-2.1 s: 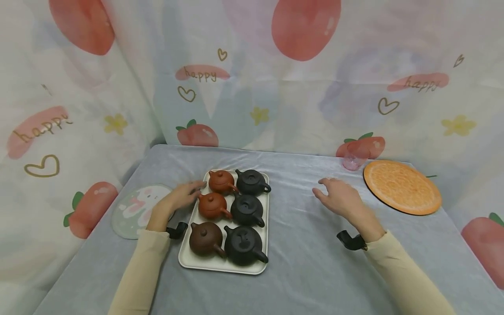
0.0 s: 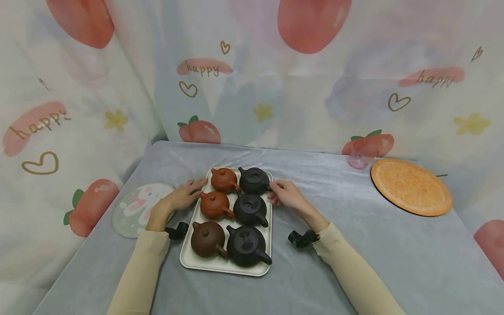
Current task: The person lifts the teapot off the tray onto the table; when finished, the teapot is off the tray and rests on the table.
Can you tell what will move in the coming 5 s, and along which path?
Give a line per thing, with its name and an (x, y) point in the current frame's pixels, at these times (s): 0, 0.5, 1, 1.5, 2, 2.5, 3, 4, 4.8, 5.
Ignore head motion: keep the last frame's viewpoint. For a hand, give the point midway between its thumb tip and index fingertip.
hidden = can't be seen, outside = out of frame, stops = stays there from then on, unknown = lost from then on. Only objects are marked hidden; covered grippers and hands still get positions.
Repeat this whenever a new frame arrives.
small black clay teapot: (254, 180) (254, 180) (255, 180) (257, 180) (260, 177) (267, 171) (277, 168) (293, 165) (300, 166) (299, 167)
right hand: (270, 187) (269, 187) (270, 187) (272, 187) (276, 184) (284, 179) (293, 175) (308, 173) (315, 174) (315, 174)

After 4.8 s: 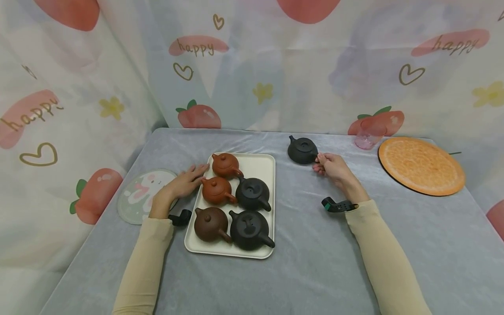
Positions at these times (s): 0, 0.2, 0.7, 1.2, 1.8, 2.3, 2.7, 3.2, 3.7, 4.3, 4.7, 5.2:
right hand: (319, 158) (318, 158) (319, 157) (320, 151) (292, 155) (272, 156) (260, 159) (247, 165) (240, 172) (236, 173) (240, 172) (249, 171)

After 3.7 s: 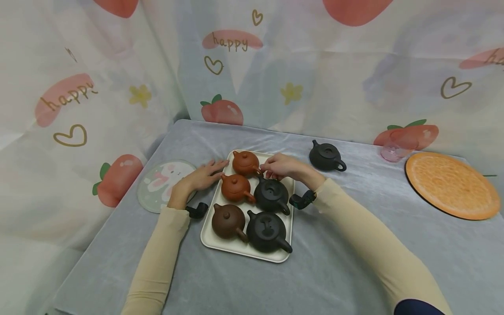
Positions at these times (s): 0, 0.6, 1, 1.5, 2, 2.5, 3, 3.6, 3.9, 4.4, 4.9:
reddish-orange clay teapot: (246, 164) (245, 163) (247, 163) (253, 164) (261, 166) (261, 166) (261, 166) (265, 163) (267, 161) (272, 161) (281, 164)
right hand: (263, 172) (258, 173) (262, 172) (272, 172) (278, 173) (277, 173) (278, 173) (280, 170) (284, 169) (290, 170) (300, 173)

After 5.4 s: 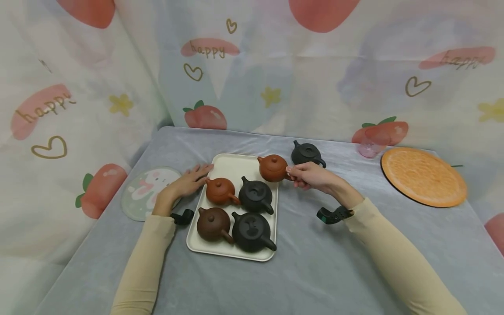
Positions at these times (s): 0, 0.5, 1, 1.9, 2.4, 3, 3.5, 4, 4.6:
reddish-orange clay teapot: (273, 168) (281, 171) (292, 176) (307, 180) (315, 182) (325, 182) (335, 182) (341, 181) (345, 175)
right hand: (291, 176) (301, 181) (310, 185) (326, 191) (335, 193) (345, 195) (355, 195) (361, 193) (364, 187)

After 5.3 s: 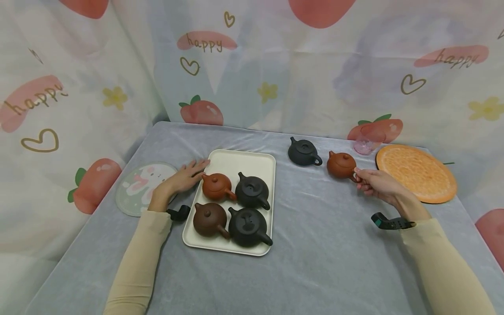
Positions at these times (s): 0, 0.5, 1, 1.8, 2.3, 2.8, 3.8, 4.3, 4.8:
reddish-orange clay teapot: (342, 165) (341, 160) (340, 156) stops
right hand: (358, 176) (357, 170) (354, 165) (353, 163) (353, 163) (358, 164) (344, 175) (331, 182) (320, 189)

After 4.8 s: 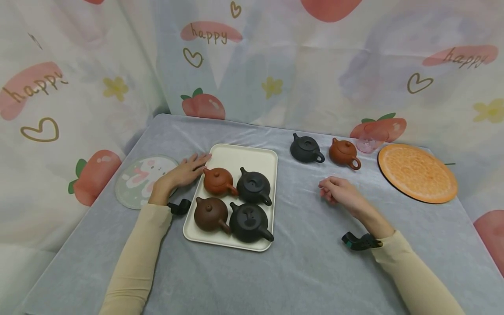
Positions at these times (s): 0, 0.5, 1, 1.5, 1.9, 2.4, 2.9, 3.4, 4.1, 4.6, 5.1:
right hand: (322, 187) (313, 189) (305, 192) (294, 194) (285, 197) (276, 199) (271, 200) stops

